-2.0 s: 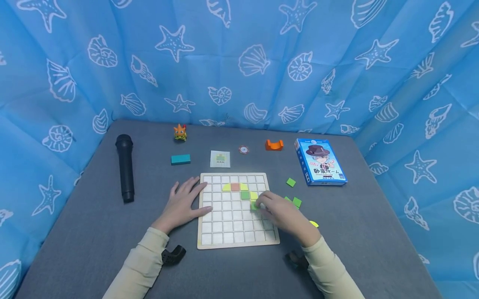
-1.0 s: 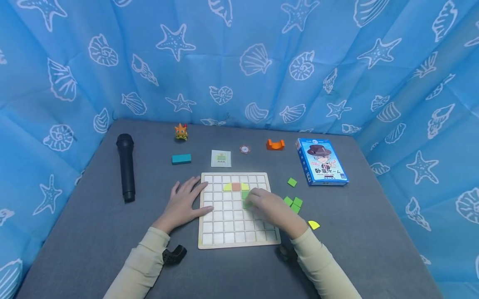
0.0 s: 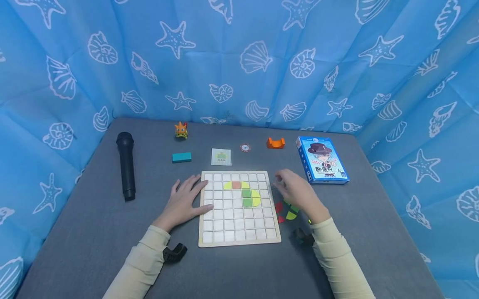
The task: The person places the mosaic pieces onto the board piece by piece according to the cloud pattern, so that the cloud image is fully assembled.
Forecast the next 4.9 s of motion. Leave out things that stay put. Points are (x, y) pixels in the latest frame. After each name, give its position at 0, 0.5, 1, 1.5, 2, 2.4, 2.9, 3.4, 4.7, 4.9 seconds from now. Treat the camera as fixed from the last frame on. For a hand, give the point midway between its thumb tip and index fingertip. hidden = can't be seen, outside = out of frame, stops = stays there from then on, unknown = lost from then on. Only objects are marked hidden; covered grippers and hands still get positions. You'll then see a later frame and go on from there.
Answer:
green square tile: (292, 181) (292, 181) (291, 180) (285, 180) (263, 183) (244, 193) (237, 194) stops
right hand: (279, 182) (299, 181) (297, 180) (292, 179) (269, 185) (249, 195) (242, 196) (241, 195) (267, 193) (283, 194)

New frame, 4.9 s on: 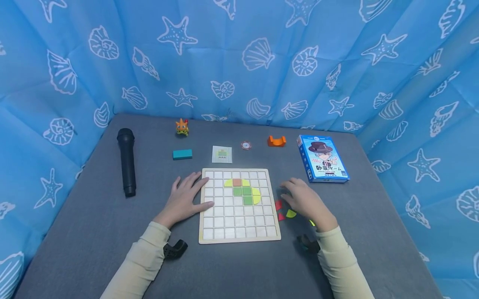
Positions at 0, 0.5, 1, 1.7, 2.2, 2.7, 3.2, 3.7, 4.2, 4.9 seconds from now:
green square tile: hidden (286, 196) (259, 194) (240, 201) stops
green square tile: (299, 199) (299, 199) (299, 199) (299, 199) (299, 199) (299, 199) (298, 199) (298, 199) (300, 196) (294, 190)
right hand: (284, 193) (289, 196) (266, 199) (246, 204) (243, 204) (243, 204) (278, 193) (304, 199) (305, 196) (299, 192)

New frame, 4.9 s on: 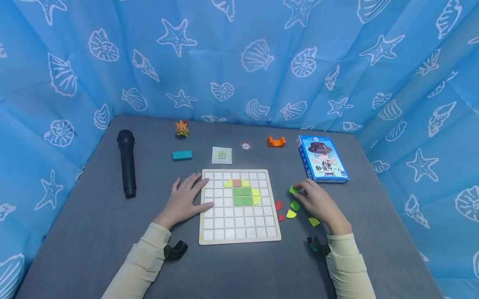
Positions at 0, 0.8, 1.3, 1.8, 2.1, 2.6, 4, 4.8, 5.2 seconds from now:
green square tile: (293, 190) (261, 191) (237, 194) (229, 192) stops
right hand: (298, 192) (268, 195) (243, 196) (235, 195) (234, 194) (233, 194) (301, 199) stops

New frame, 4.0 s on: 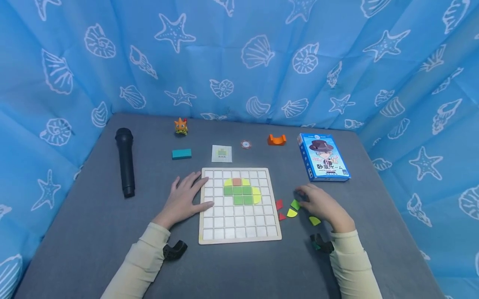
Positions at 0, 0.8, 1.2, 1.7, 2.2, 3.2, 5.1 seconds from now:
green square tile: (296, 204) (297, 201) (295, 199) (273, 194) (249, 198) (228, 200) (228, 200)
right hand: (302, 198) (300, 200) (299, 200) (278, 198) (254, 202) (233, 205) (296, 213)

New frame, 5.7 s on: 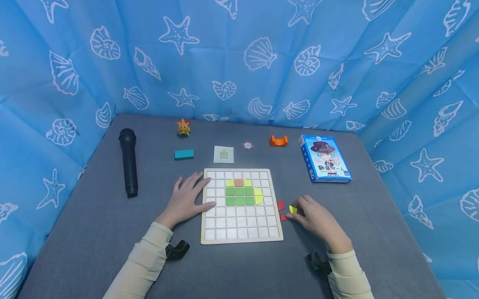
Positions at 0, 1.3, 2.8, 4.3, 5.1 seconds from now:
yellow quarter-circle tile: (293, 209) (243, 199) (219, 193) stops
yellow quarter-circle tile: (316, 222) (316, 222) (316, 222) (313, 222) (302, 216)
right hand: (296, 213) (247, 202) (225, 192) (315, 210) (307, 219)

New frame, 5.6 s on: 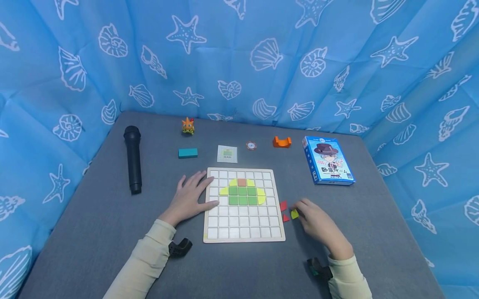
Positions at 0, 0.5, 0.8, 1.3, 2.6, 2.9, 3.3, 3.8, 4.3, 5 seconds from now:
yellow quarter-circle tile: (295, 214) (296, 214) (297, 212) (295, 208) (224, 201) stops
right hand: (299, 213) (298, 214) (300, 212) (299, 210) (229, 202) (229, 202) (229, 201) (254, 195) (289, 199) (291, 206)

